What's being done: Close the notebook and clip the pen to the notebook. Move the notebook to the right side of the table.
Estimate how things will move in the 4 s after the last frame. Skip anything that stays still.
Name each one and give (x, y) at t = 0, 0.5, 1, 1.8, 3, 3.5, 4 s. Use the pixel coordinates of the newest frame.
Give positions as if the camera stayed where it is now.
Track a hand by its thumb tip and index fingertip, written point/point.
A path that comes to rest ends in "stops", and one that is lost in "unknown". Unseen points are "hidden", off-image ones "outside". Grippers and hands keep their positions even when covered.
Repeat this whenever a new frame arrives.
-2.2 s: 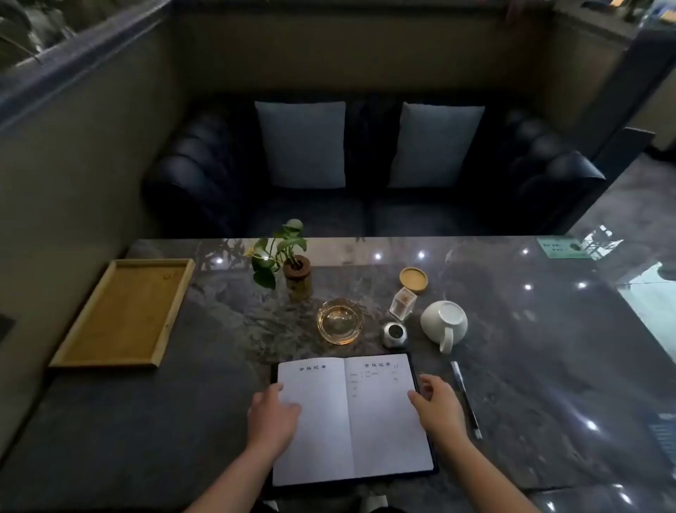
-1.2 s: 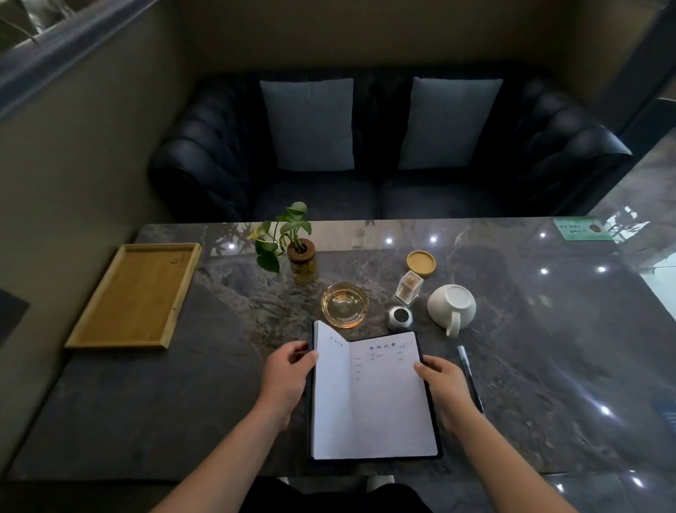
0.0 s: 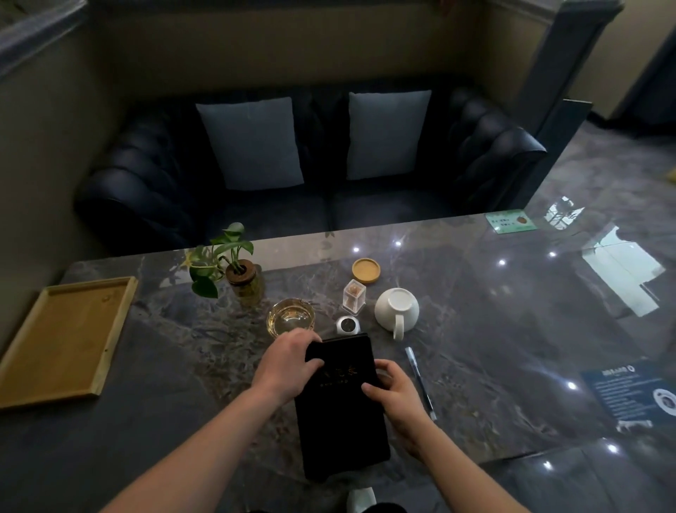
black notebook: (341, 405) (345, 405) (345, 405) (339, 410) (336, 414) (340, 412) (419, 396)
pen: (420, 382) (420, 380) (405, 341) (333, 341) hidden hidden hidden
left hand: (323, 360)/(323, 343) (326, 361)/(325, 347) (324, 366)/(323, 350) (321, 369)/(323, 355) (324, 371)/(317, 348) (325, 372)/(315, 352) (374, 369)/(365, 342)
right hand: (362, 390)/(364, 368) (410, 369)/(417, 363) (409, 332)/(414, 298) (335, 332)/(324, 333) (326, 359)/(317, 348) (356, 376)/(355, 376) (443, 361)/(437, 364)

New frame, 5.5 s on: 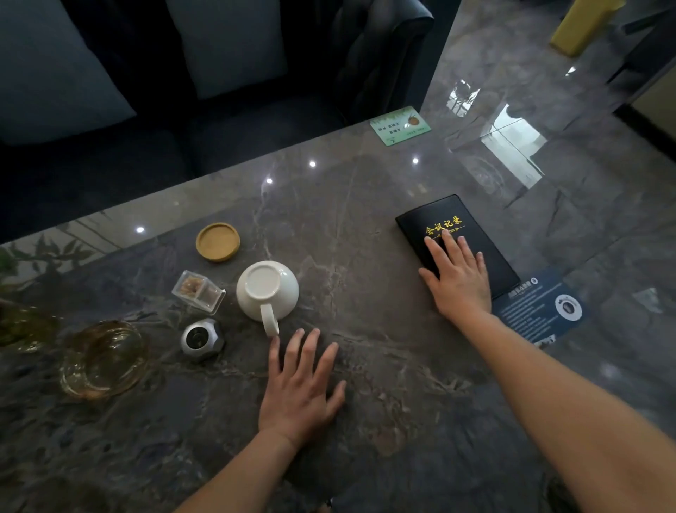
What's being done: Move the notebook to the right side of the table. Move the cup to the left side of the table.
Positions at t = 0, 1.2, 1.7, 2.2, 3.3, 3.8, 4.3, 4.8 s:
black notebook: (457, 249) (471, 231) stops
white cup: (267, 292) (267, 292) (265, 292) (271, 281) (290, 297) (286, 302) (280, 309) (128, 431)
left hand: (340, 387)/(330, 349) (342, 388)/(332, 351) (192, 440)/(193, 415) (184, 459)/(181, 414) (186, 459)/(182, 413) (186, 459)/(182, 413) (149, 491)/(152, 454) outside
right hand: (423, 269)/(432, 239) (415, 258)/(428, 234) (258, 333)/(276, 329) (276, 307)/(284, 320) (294, 350)/(281, 344) (302, 341)/(292, 345) (281, 350)/(292, 372) (143, 475)/(163, 478)

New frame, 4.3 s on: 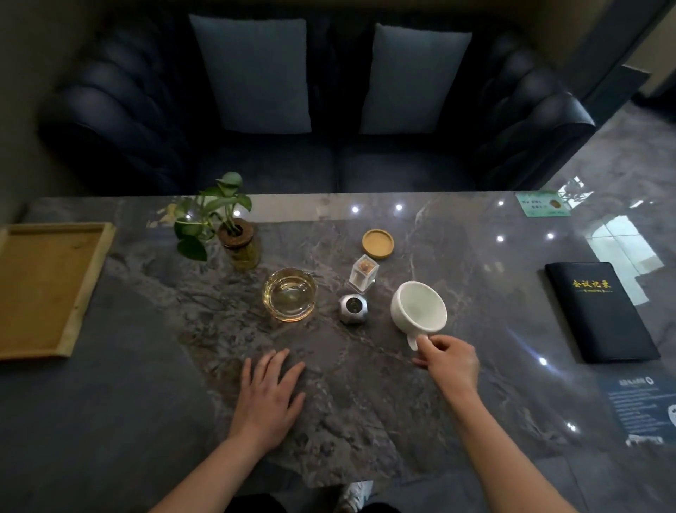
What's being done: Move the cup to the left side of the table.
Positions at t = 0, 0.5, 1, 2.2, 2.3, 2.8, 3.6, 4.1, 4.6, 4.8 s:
white cup: (418, 310) (294, 349) (241, 359) (110, 395) (69, 409) outside outside outside stops
left hand: (301, 397)/(298, 374) (260, 418)/(251, 393) (244, 411)/(239, 401) (125, 435)/(123, 438) (85, 447)/(84, 450) outside outside outside outside outside
right hand: (419, 339)/(422, 359) (310, 381)/(320, 389) (255, 390)/(266, 399) (192, 402)/(195, 366) (161, 403)/(162, 366) (64, 403)/(81, 365) (65, 404)/(81, 365) stops

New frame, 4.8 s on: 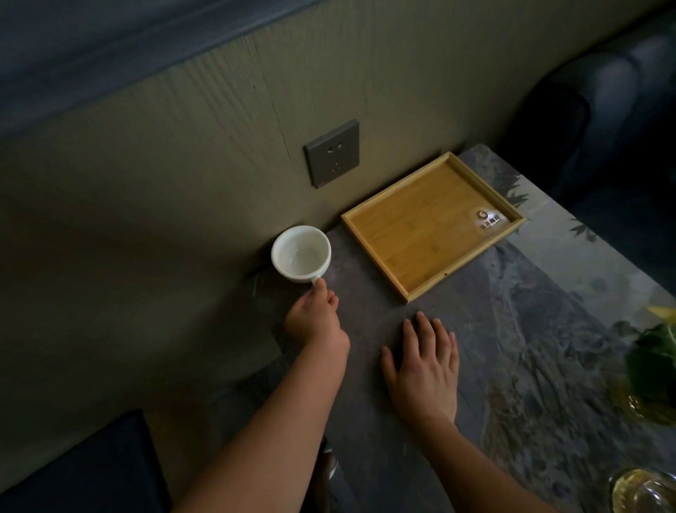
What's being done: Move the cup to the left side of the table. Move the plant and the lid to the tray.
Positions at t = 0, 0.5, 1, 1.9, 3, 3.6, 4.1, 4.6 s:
small plant in glass vase: (657, 381) (657, 381) (657, 381) (657, 381) (653, 382) (534, 304) (436, 218) (404, 198)
round wooden lid: outside outside outside outside outside outside (540, 290) (459, 204)
left hand: (322, 282)/(327, 286) (325, 281)/(316, 284) (389, 371)/(397, 347) (641, 438)/(605, 383) outside/(648, 372) (557, 351)/(533, 304) (457, 252)/(434, 216) (427, 226)/(401, 191)
right hand: (385, 349)/(409, 322) (386, 347)/(410, 320) (424, 362)/(439, 339) outside outside outside (522, 298)/(558, 267) (449, 208)/(469, 184)

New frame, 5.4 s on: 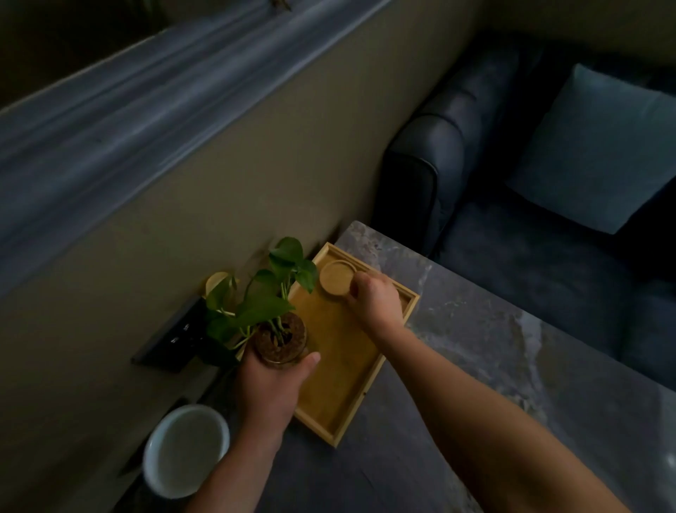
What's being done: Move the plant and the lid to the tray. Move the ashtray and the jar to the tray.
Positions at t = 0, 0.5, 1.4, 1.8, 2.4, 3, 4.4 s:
small plant in glass vase: (281, 341) (281, 334) (329, 254) (327, 248) (326, 252) (334, 258) (334, 258)
left hand: (320, 356)/(274, 322) (319, 350)/(276, 319) (361, 276)/(323, 248) (356, 263)/(316, 239) (354, 266)/(308, 242) (356, 296)/(320, 267) outside
right hand: (346, 289)/(348, 291) (357, 292)/(355, 286) (428, 325)/(451, 303) (428, 324)/(450, 303) (428, 325)/(450, 304) (428, 325)/(449, 304) outside

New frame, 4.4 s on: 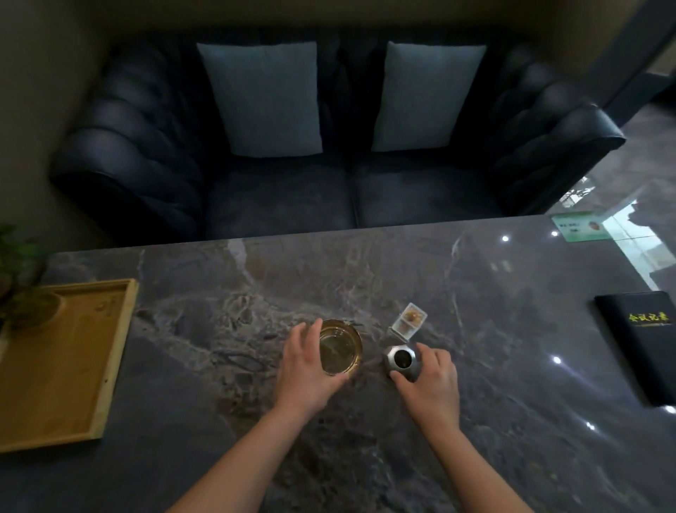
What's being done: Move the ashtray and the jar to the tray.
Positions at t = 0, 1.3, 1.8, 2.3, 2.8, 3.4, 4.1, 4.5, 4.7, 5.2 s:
amber glass ashtray: (334, 349) (195, 375) (42, 410) outside (1, 392) outside stops
small faceted silver jar: (401, 361) (275, 366) (140, 384) (101, 382) (111, 372) (117, 357) (77, 357) (84, 352) (83, 353) (76, 354)
left hand: (350, 373)/(317, 318) (228, 393)/(169, 346) (90, 418)/outside (44, 394)/outside (48, 393)/outside (110, 413)/(94, 390) (119, 425)/(92, 390) (121, 425)/(94, 391) (120, 425)/(95, 390) (118, 426)/(100, 393)
right hand: (393, 375)/(414, 349) (263, 388)/(276, 349) (126, 408)/(137, 369) (93, 402)/(98, 367) (99, 394)/(109, 357) (109, 379)/(117, 346) (74, 372)/(68, 337) (86, 366)/(76, 335) (84, 367)/(76, 331) (82, 364)/(84, 334)

